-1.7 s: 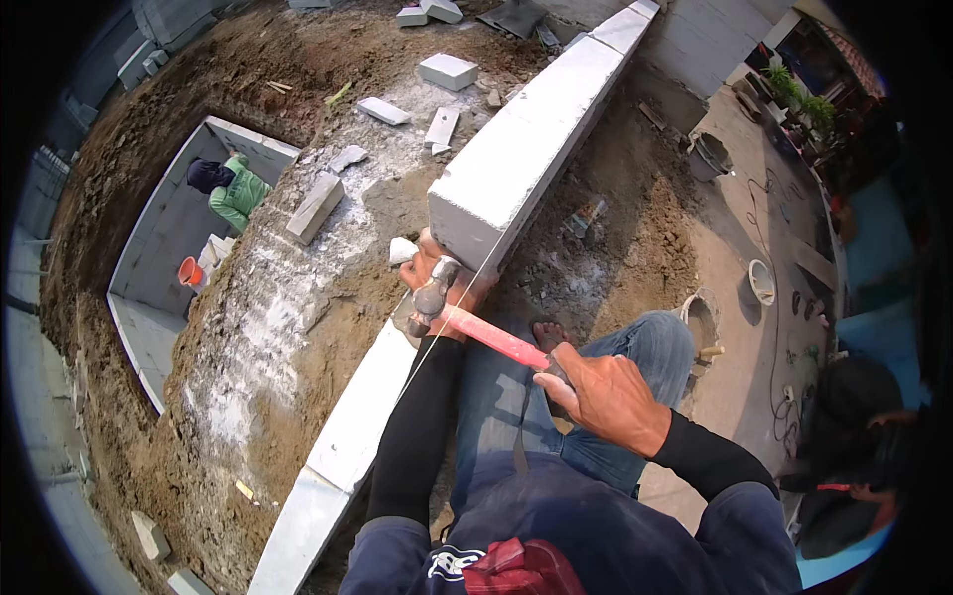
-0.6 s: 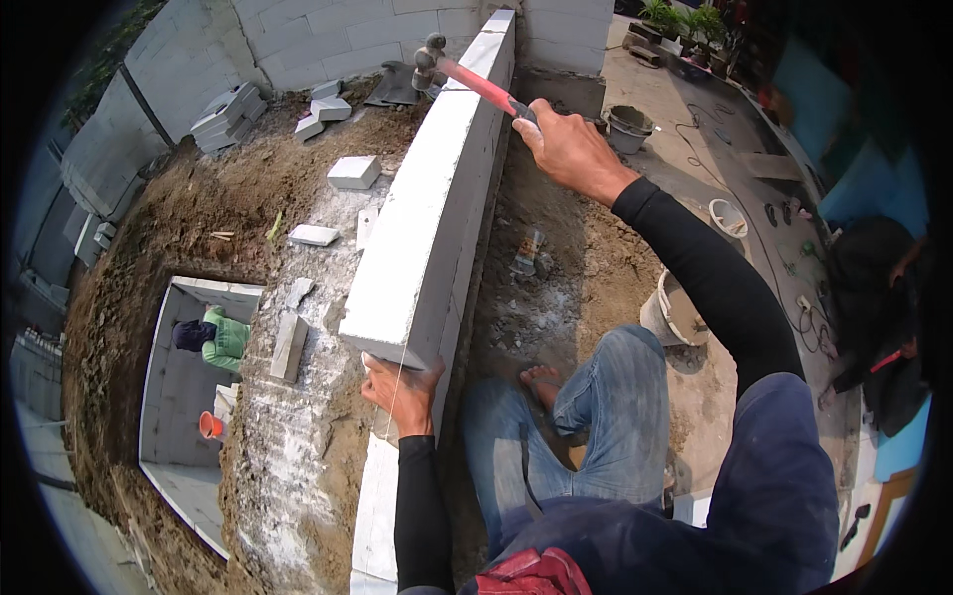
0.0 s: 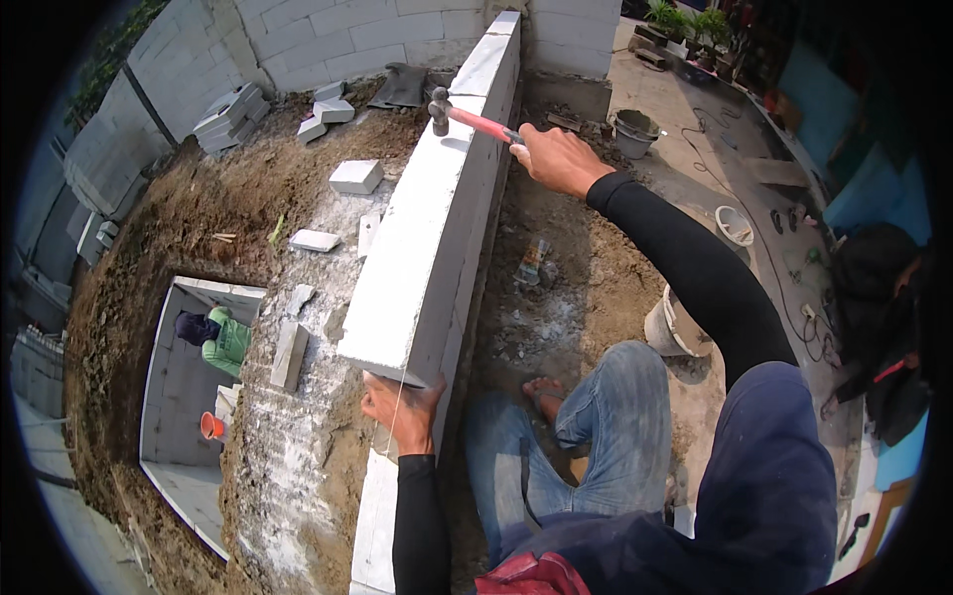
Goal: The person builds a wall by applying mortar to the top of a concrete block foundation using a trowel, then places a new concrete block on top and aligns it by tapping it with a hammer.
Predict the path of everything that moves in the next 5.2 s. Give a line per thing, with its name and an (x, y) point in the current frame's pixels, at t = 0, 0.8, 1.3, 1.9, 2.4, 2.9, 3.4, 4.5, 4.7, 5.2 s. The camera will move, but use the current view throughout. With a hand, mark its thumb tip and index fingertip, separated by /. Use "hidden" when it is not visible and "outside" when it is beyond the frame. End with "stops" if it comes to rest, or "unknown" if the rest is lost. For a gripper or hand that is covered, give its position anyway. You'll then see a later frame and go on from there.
hammer with red handle: (479, 123) (444, 138) (430, 178) stops
pale bucket of mortar: (677, 324) (677, 324) (677, 324) (677, 324) (677, 324) (690, 320) (688, 318) (695, 465) stops
left hand: (438, 375)/(382, 363) (450, 368)/(378, 354) (438, 386)/(360, 375) (549, 422)/(559, 391) (667, 424)/(669, 393) (705, 473)/(682, 475) (698, 529)/(669, 535) outside outside outside
right hand: (517, 148)/(531, 147) (400, 206)/(440, 164) (697, 353)/(711, 347) (745, 432)/(741, 439) (700, 266)/(696, 275) (712, 280)/(708, 281) (714, 297)/(711, 311) (736, 453)/(732, 461) (734, 451)/(725, 460) (693, 477)/(689, 472)

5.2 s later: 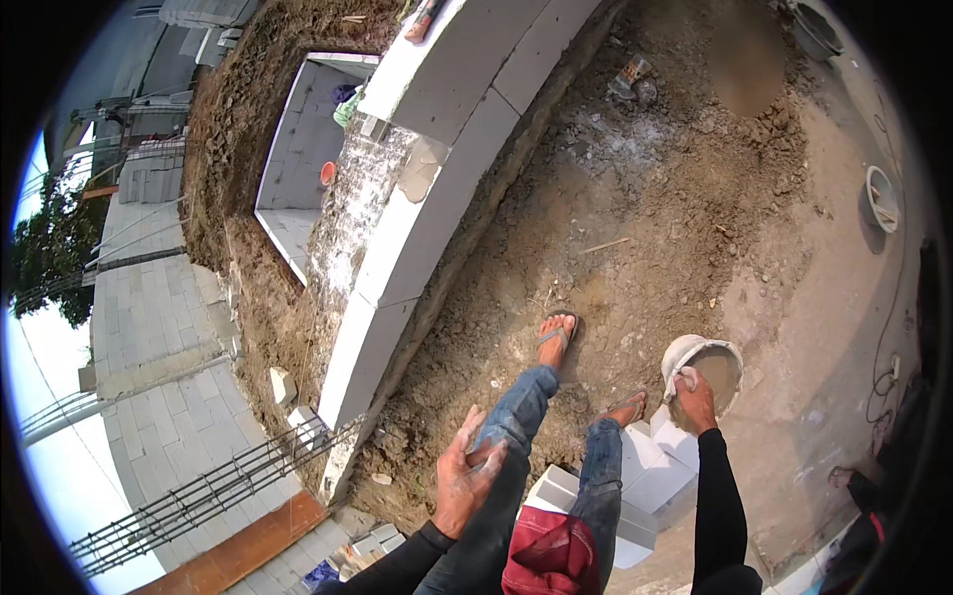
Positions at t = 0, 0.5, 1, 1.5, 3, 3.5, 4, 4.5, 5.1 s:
trowel with wooden handle: (792, 256) (792, 256) (792, 256) (792, 256) (693, 419) (669, 423) (711, 457) (686, 444) (683, 432)
left hand: (500, 452)/(481, 414) (441, 388)/(423, 360) (378, 442)/(381, 429) (356, 429)/(349, 402) (457, 471)/(461, 467) (453, 454)/(455, 448) (445, 439)/(442, 432) (438, 429)/(434, 422) (446, 448)/(445, 443)
right hand: (676, 377)/(680, 371) (586, 308)/(595, 311) (589, 512)/(594, 520) (564, 547)/(562, 549) (695, 427)/(700, 447) (624, 437)/(640, 444) (689, 465)/(685, 466) (663, 452)/(658, 454) (665, 439)/(670, 446)

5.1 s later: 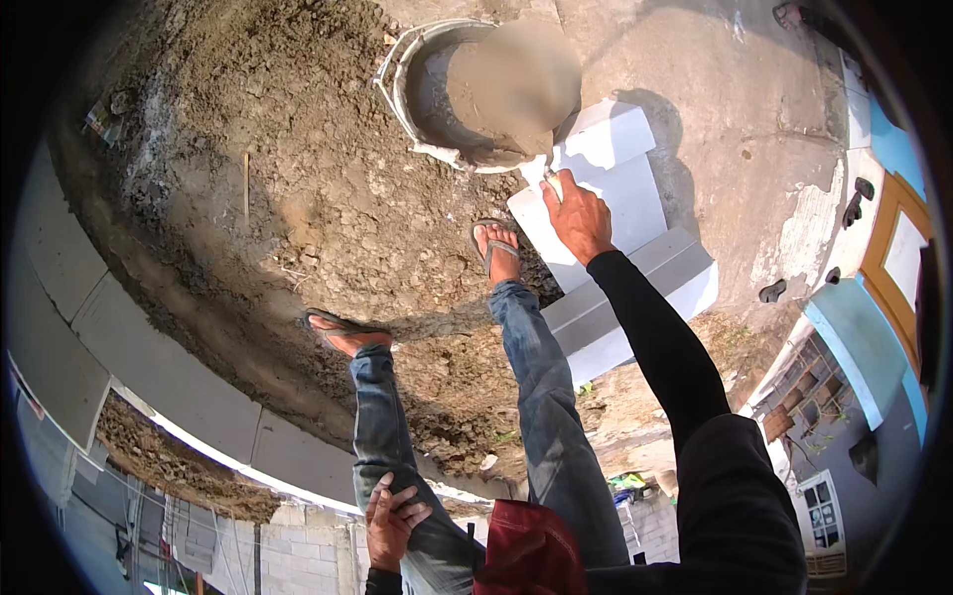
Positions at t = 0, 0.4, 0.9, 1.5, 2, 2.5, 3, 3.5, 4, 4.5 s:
trowel with wooden handle: (542, 159) (521, 90) (522, 140) (461, 180) (207, 451) (197, 435) (167, 404) (188, 424) (221, 458) (232, 444)
left hand: (379, 492)/(388, 476) (405, 490)/(413, 474) (408, 493)/(412, 476) (455, 497)/(438, 486) (448, 469)/(413, 467) (423, 476)/(395, 464) (415, 476)/(386, 463) (423, 477)/(394, 467) (446, 476)/(415, 466) (449, 475)/(418, 464)
right hand: (543, 188)/(562, 183) (519, 117)/(535, 108) (533, 165)/(551, 154) (520, 223)/(536, 228) (243, 468)/(260, 461) (221, 441)/(236, 446) (179, 399)/(169, 389) (193, 428)/(198, 405) (234, 462)/(237, 440) (251, 443)/(245, 432)

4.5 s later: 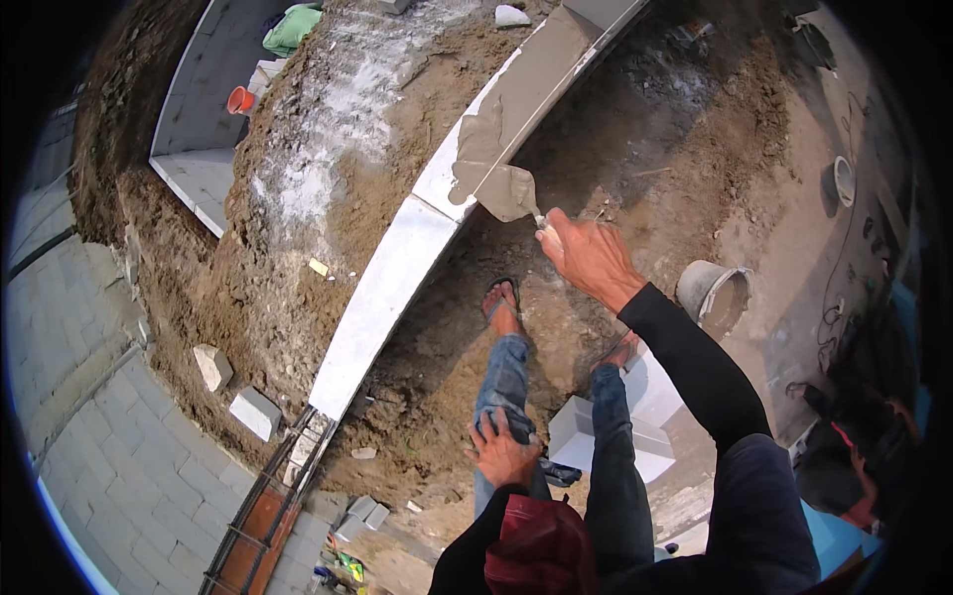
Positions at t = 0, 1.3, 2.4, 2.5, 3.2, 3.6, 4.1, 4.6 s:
trowel with wooden handle: (517, 199) (476, 206) (585, 236) (580, 233) (508, 216) (541, 112) (503, 199) (609, 65)
right hand: (545, 236)/(562, 228) (512, 251)/(524, 248) (598, 283)/(602, 260) (601, 284)/(605, 262) (563, 235)/(575, 227) (585, 142)/(601, 145) (534, 232)/(552, 227) (639, 101)/(648, 116)

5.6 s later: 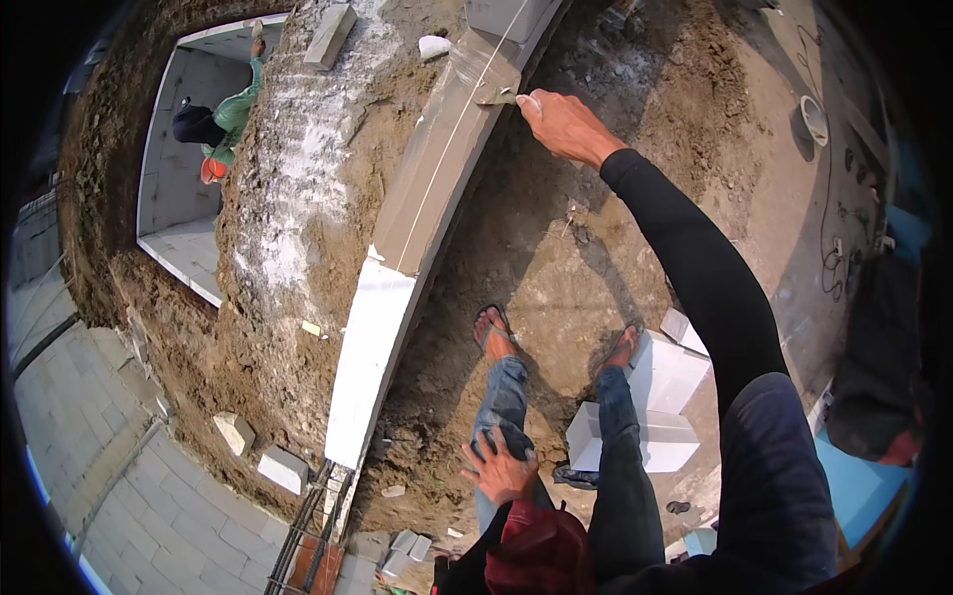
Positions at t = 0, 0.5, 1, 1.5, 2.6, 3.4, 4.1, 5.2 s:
trowel with wooden handle: (493, 86) (435, 298) (707, 306) (689, 287) (529, 315) (418, 322) (392, 319) (440, 194)
left hand: (527, 455)/(492, 430) (536, 459)/(499, 434) (531, 462)/(501, 434) (533, 467)/(508, 435) (539, 477)/(492, 465) (515, 480)/(472, 466) (510, 482)/(469, 465) (517, 486)/(476, 470)
right hand: (516, 105)/(532, 121) (477, 326)/(493, 322) (710, 333)/(711, 337) (690, 294)/(689, 297) (590, 340)/(596, 331) (465, 341)/(467, 323) (414, 342)/(429, 345) (468, 218)/(487, 223)

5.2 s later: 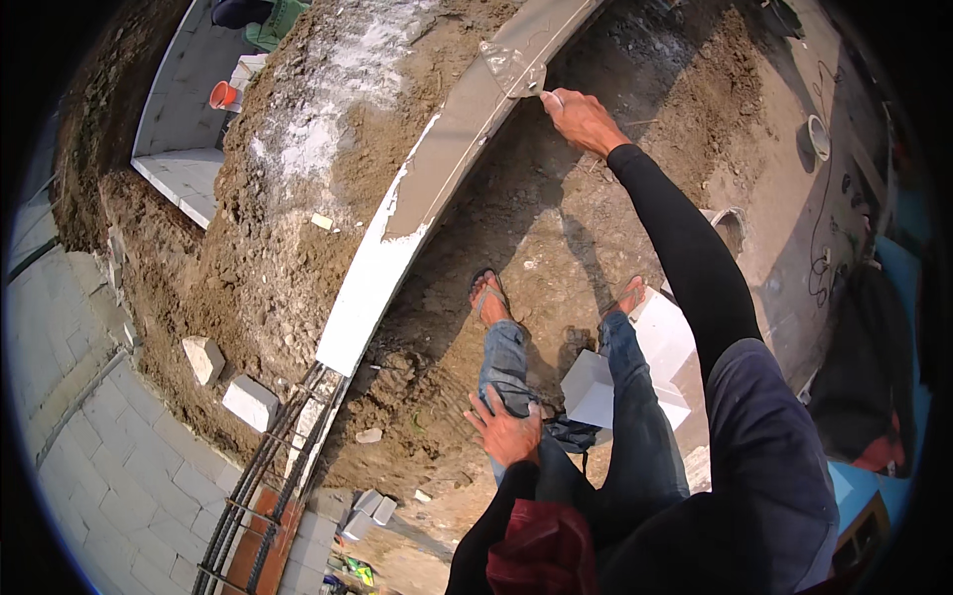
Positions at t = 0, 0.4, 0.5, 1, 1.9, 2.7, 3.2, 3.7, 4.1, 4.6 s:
trowel with wooden handle: (523, 77) (449, 221) (438, 268) (421, 268) (407, 245) (717, 275) (685, 263) (715, 271) (708, 290) (689, 263)
left hand: (534, 408)/(490, 387) (534, 408)/(489, 388) (537, 408)/(493, 387) (546, 411)/(500, 392) (541, 408)/(496, 390) (532, 400)/(491, 372) (570, 396)/(531, 361) (560, 400)/(520, 372) (551, 401)/(518, 367) (552, 404)/(523, 368)
right hand: (547, 100)/(556, 116) (480, 252)/(485, 260) (466, 292)/(474, 292) (456, 278)/(472, 277) (429, 278)/(442, 279) (715, 297)/(712, 303) (685, 271)/(688, 270) (709, 289)/(713, 286) (708, 305)/(711, 304) (701, 283)/(704, 275)

